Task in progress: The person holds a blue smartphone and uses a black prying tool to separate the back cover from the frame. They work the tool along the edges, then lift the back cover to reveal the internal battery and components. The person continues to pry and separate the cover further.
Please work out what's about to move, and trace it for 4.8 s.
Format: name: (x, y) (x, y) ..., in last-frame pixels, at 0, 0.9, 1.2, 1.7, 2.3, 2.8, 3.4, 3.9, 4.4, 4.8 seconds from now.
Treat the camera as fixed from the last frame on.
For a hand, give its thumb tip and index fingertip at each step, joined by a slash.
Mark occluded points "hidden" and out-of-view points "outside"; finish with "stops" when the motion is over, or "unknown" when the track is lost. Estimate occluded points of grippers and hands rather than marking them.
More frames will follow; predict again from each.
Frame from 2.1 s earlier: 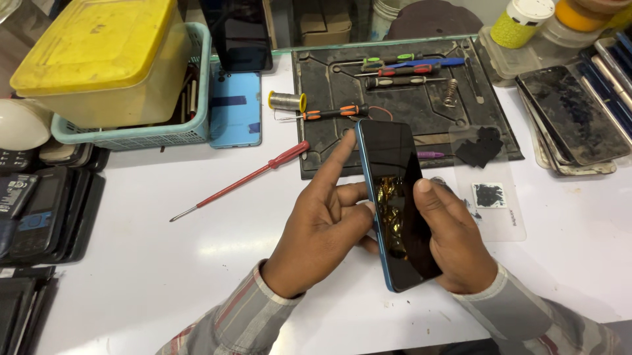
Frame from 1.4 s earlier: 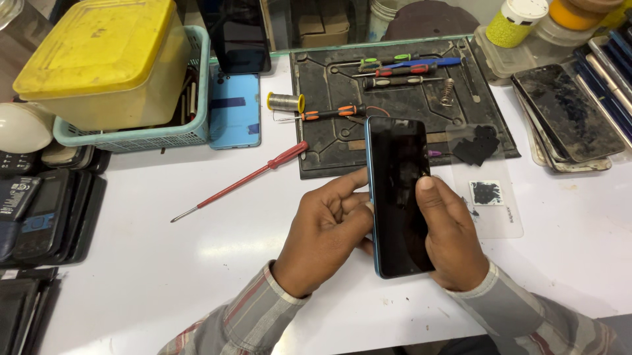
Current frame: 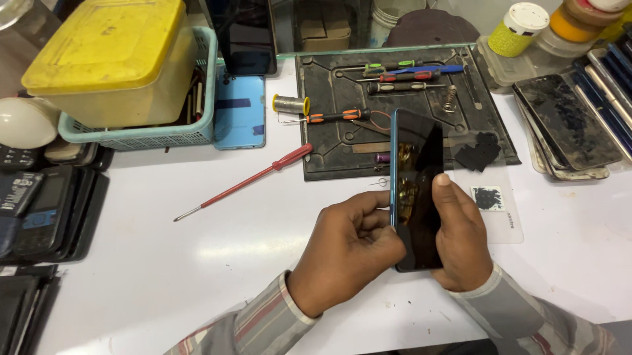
blue smartphone: (417, 189) (409, 179) (413, 175) (417, 177) (412, 178) (409, 183) (411, 178) (415, 173) (404, 182) (391, 194)
left hand: (396, 235)/(414, 199) (387, 241)/(402, 194) (389, 225)/(395, 185) (393, 219)/(391, 186) (383, 214)/(387, 190) (380, 215)/(365, 184) (393, 224)/(374, 191) (402, 234)/(386, 188) (377, 183)/(353, 120) (374, 190)/(343, 109)
right hand: (446, 173)/(408, 178) (439, 171)/(407, 188) (441, 168)/(408, 177) (442, 170)/(410, 179) (437, 171)/(407, 174) (432, 185)/(404, 186) (435, 180)/(404, 183) (434, 165)/(400, 185) (426, 159)/(399, 183) (412, 167)/(379, 184)

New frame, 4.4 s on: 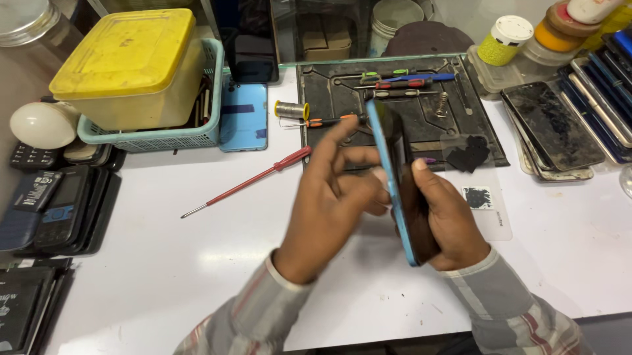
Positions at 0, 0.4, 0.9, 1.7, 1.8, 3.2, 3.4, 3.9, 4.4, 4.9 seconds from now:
blue smartphone: (403, 182) (390, 195) (389, 199) (391, 197) (390, 197) (380, 209) (378, 209) (377, 215) (409, 186) (354, 181)
left hand: (375, 180)/(351, 120) (372, 188)/(340, 109) (378, 202)/(349, 114) (377, 221)/(349, 109) (376, 219)/(348, 110) (348, 169)/(347, 125) (345, 165)/(345, 130) (336, 146)/(340, 150) (374, 208)/(370, 182) (376, 163)/(367, 165)
right hand: (425, 160)/(399, 185) (412, 168)/(379, 186) (414, 173)/(380, 188) (414, 172)/(380, 180) (413, 173)/(378, 180) (404, 183)/(373, 191) (403, 184)/(373, 189) (390, 184)/(369, 207) (458, 145)/(433, 133) (390, 179)/(373, 184)

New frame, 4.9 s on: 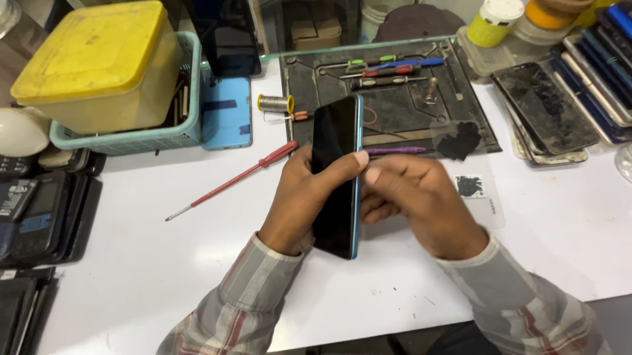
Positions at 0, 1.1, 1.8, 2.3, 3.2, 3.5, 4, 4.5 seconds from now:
blue smartphone: (338, 177) (321, 176) (310, 168) (338, 179) (381, 226) (392, 232) (395, 238) (360, 196)
left hand: (360, 158)/(352, 159) (350, 162)/(334, 160) (333, 149)/(323, 152) (354, 160)/(337, 149) (399, 199)/(394, 209) (412, 207)/(408, 215) (412, 212)/(411, 215) (377, 169)/(365, 167)
right hand: (376, 173)/(359, 179) (351, 205)/(342, 199) (343, 220)/(333, 212) (404, 149)/(385, 137) (470, 111)/(443, 136) (485, 116)/(451, 141) (469, 119)/(447, 153) (413, 170)/(396, 163)

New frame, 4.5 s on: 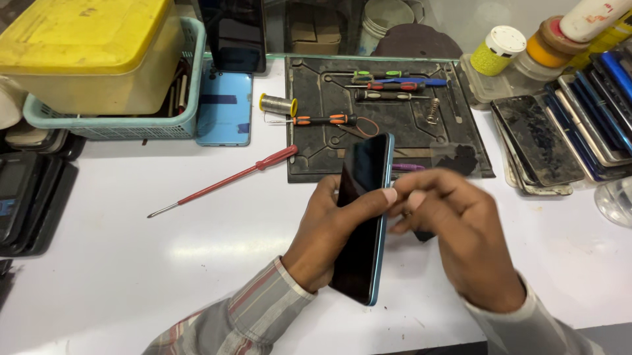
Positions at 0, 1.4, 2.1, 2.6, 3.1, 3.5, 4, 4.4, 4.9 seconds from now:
blue smartphone: (362, 219) (351, 211) (310, 170) (317, 172) (327, 179) stops
left hand: (386, 195)/(368, 188) (385, 210)/(345, 183) (332, 157)/(312, 144) (338, 158)/(321, 149) (351, 167)/(334, 155) (354, 172)/(335, 155) stops
right hand: (420, 198)/(402, 188) (373, 273)/(355, 258) (370, 198)/(351, 187) (430, 209)/(426, 194) (404, 226)/(428, 207) (404, 225)/(433, 196) (406, 230)/(415, 193) (424, 240)/(405, 194) (420, 243)/(399, 198)

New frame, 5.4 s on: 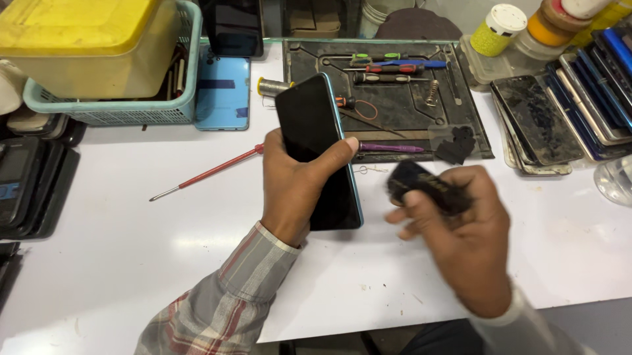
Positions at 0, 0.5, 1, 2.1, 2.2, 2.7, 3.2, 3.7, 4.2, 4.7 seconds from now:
blue smartphone: (318, 152) (304, 148) (297, 142) (295, 142) (294, 142) (296, 144) (304, 151) (307, 159) (308, 153) (317, 152)
black prying card: (429, 188) (372, 191) (367, 206) (360, 201) (362, 199) (361, 206) (369, 222) (375, 236) (368, 233) (382, 221)
left hand: (353, 143)/(331, 138) (345, 137)/(294, 128) (341, 137)/(284, 127) (338, 143)/(285, 132) (337, 144)/(286, 132) (338, 144)/(286, 130) (344, 147)/(293, 135) (343, 146)/(299, 142) (349, 152)/(293, 142) (356, 149)/(328, 149)
right hand: (416, 198)/(430, 191) (362, 193)/(381, 193) (354, 196)/(361, 188) (347, 193)/(357, 188) (349, 192)/(357, 188) (346, 198)/(356, 198) (354, 212)/(361, 215) (357, 226)/(360, 218) (353, 218)/(360, 211) (360, 219)/(367, 220)

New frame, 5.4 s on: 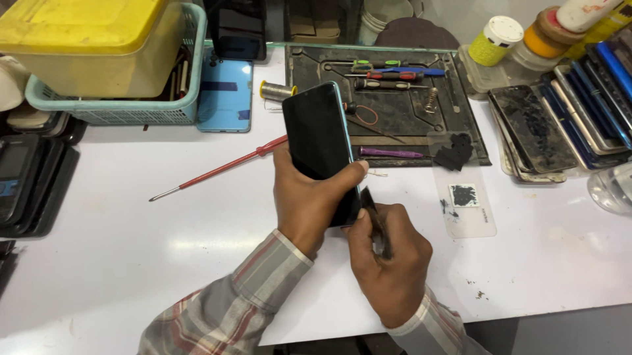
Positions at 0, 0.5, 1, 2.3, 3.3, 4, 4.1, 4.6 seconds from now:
blue smartphone: (324, 154) (320, 158) (317, 162) (333, 145) (381, 189) (398, 164) (398, 164) (375, 138)
black prying card: (376, 225) (371, 237) (366, 244) (438, 198) (418, 199) stops
left hand: (363, 163)/(321, 146) (355, 160)/(339, 170) (345, 155)/(330, 167) (363, 153)/(348, 145) (383, 189)/(386, 180) (382, 181)/(389, 167) (377, 183)/(380, 162) (353, 156)/(341, 138)
right hand: (360, 212)/(369, 223) (356, 218)/(365, 222) (359, 217)/(367, 229) (411, 201)/(408, 192) (407, 145)/(385, 126) (427, 132)/(415, 128) (428, 130)/(417, 129) (375, 170)/(367, 156)

